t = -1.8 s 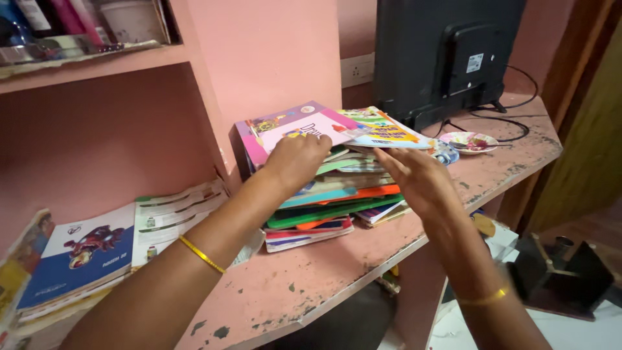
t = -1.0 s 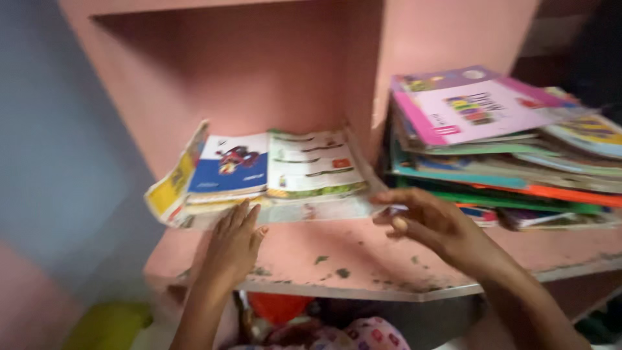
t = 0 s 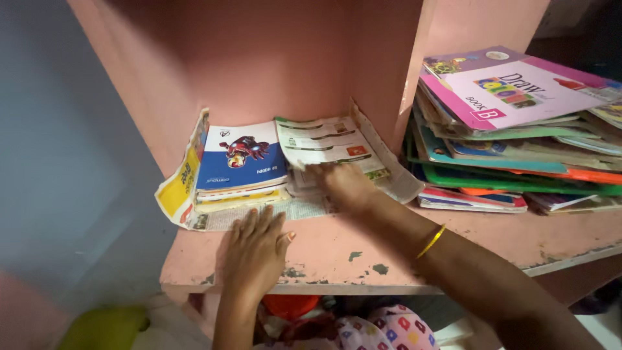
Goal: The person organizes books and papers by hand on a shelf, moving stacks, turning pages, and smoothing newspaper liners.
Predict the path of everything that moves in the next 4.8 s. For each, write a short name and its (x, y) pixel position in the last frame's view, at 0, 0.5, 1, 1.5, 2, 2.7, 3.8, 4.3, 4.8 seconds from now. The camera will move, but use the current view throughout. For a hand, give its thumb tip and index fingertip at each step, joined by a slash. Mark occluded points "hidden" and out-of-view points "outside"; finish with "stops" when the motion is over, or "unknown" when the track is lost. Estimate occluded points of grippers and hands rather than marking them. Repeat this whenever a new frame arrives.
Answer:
pink Draw and Colour book: (511, 89) (511, 89) (511, 89) (511, 89) (518, 91) (530, 92) (561, 34) (522, 90) (511, 97)
white and green booklet: (326, 148) (324, 150) (324, 147) (317, 109) (552, 138) outside (579, 92) (620, 109) (620, 109)
left hand: (289, 235)/(281, 213) (287, 236)/(279, 214) (288, 239)/(280, 215) (282, 240)/(277, 215) (274, 235)/(272, 213) (573, 151)/(592, 109) (539, 48)/(538, 41) (528, 127)/(545, 106) (508, 227)/(528, 190)
right hand: (327, 189)/(309, 165) (325, 173)/(305, 151) (330, 182)/(315, 153) (381, 136)/(379, 120) outside outside outside/(599, 91) outside (616, 211)/(584, 184)

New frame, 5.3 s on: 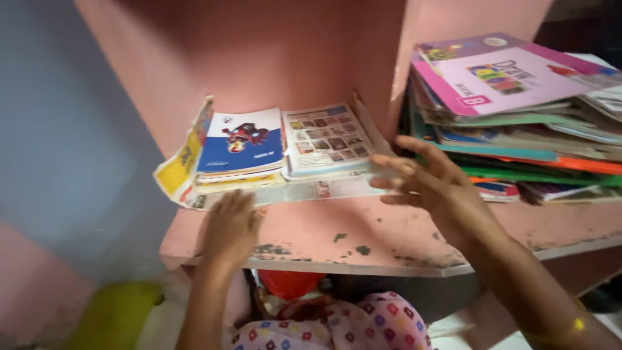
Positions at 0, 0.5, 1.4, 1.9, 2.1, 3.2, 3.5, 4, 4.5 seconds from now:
blue Iron Man notebook: (243, 141) (236, 140) (293, 96) (441, 119) (609, 6) (474, 82) stops
left hand: (261, 209)/(251, 190) (264, 213)/(256, 193) (264, 211)/(259, 191) (262, 218)/(257, 198) (262, 219)/(258, 198) (263, 215)/(259, 195) (254, 192)/(252, 191) (283, 166)/(274, 152) (263, 165)/(272, 143)
right hand: (412, 164)/(400, 143) (256, 161)/(255, 143) (335, 113)/(338, 111) (509, 168)/(515, 146) outside (312, 156)/(312, 143) (315, 176)/(316, 162) (321, 165)/(320, 166) (324, 162)/(318, 159)

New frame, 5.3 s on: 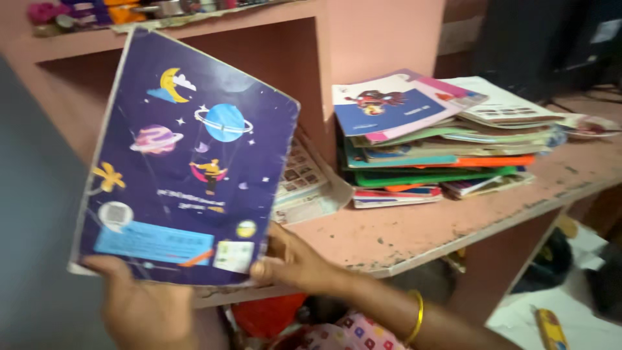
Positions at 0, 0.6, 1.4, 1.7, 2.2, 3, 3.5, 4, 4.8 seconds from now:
purple space notebook: (190, 160) (357, 236) outside (543, 120) (504, 95) (447, 107) stops
red notebook: (217, 185) (217, 185) (217, 185) (217, 185) (217, 185) (217, 185) (196, 190) (206, 185) (276, 235)
left hand: (89, 256)/(121, 209) (286, 252)/(286, 216) (413, 166)/(418, 127) (382, 162)/(405, 133) (379, 157)/(406, 134) (211, 256)/(205, 237) (212, 251)/(207, 237) (211, 252)/(206, 236) (237, 252)/(233, 214)
right hand: (256, 268)/(242, 222) (498, 257)/(431, 237) outside (592, 140)/(552, 122) (499, 120)/(492, 102) (290, 175)/(289, 182) (236, 215)/(225, 193) (243, 210)/(241, 188) (331, 273)/(318, 241)

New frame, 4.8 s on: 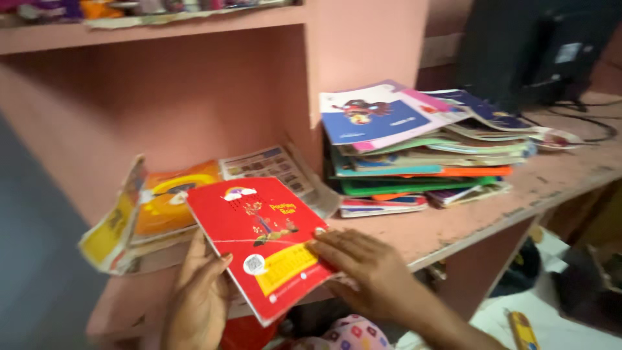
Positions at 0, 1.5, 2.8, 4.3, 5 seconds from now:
red notebook: (264, 238) (385, 101) stops
orange notebook: (175, 197) (175, 197) (170, 195) (203, 187) (241, 176)
left hand: (226, 258)/(219, 216) (344, 183)/(320, 147) (196, 257)/(190, 238) (198, 252)/(190, 226) (200, 252)/(193, 235)
right hand: (330, 276)/(316, 242) (389, 157)/(376, 148) (231, 210)/(222, 204) (244, 175)/(249, 173) (265, 176)/(268, 154)

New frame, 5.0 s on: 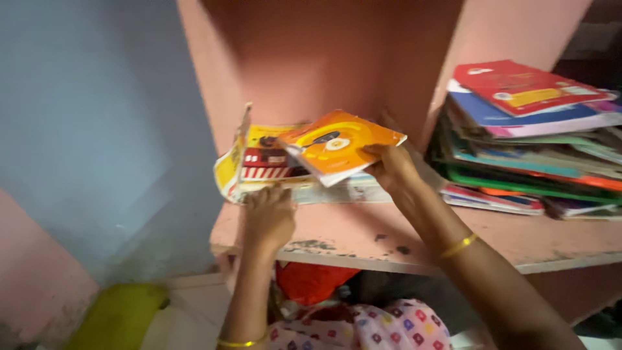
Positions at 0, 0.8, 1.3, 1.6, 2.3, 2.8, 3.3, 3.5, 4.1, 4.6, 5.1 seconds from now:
orange notebook: (340, 144) outside (583, 57) (515, 86) (563, 82) stops
worn yellow notebook with exposed lined pages: (267, 156) (267, 156) (267, 156) (267, 156) (267, 156) (267, 156) (276, 146) (275, 148) (277, 149) (263, 110) (304, 130)
left hand: (293, 207)/(286, 190) (350, 208)/(363, 169) (480, 215)/(501, 184) (426, 217)/(446, 182) (318, 214)/(314, 196) (311, 213)/(310, 196) (317, 171)/(326, 159) (310, 165)/(321, 159) (281, 162)/(300, 128) (254, 120)/(247, 110) (292, 191)/(283, 159)
right hand: (367, 148)/(370, 127) outside outside/(611, 60) (555, 87)/(549, 77) (368, 159)/(367, 134) (370, 165)/(373, 155) (372, 161)/(373, 155) (373, 167)/(369, 158) (373, 168)/(372, 158) (368, 157)/(365, 155) (355, 164)/(342, 157)

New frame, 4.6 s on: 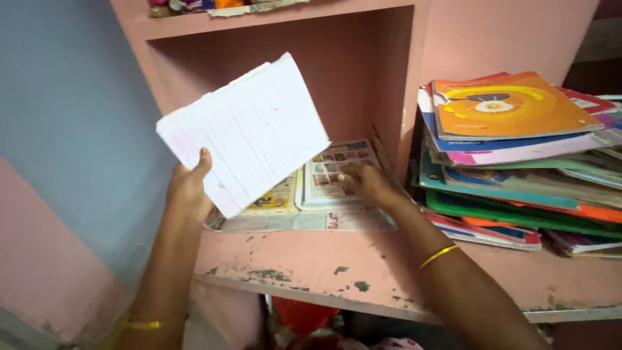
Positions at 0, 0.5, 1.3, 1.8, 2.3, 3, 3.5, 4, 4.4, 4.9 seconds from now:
worn yellow notebook with exposed lined pages: (245, 134) (267, 157) (318, 180) (319, 187) (286, 147) (340, 198) (338, 218) outside outside outside
left hand: (209, 150)/(212, 139) (223, 221)/(233, 187) (284, 199)/(281, 181) (281, 179)/(283, 170) (252, 158)/(249, 137) (156, 163)/(240, 142) (278, 205)/(269, 160) (411, 149)/(394, 85) (534, 204)/(562, 156) (542, 198)/(573, 157)
right hand: (338, 179)/(339, 177) (298, 192)/(298, 182) (360, 192)/(354, 191) (356, 185)/(355, 170) (398, 145)/(379, 131) (418, 234)/(413, 215) (417, 245)/(393, 240) outside outside outside

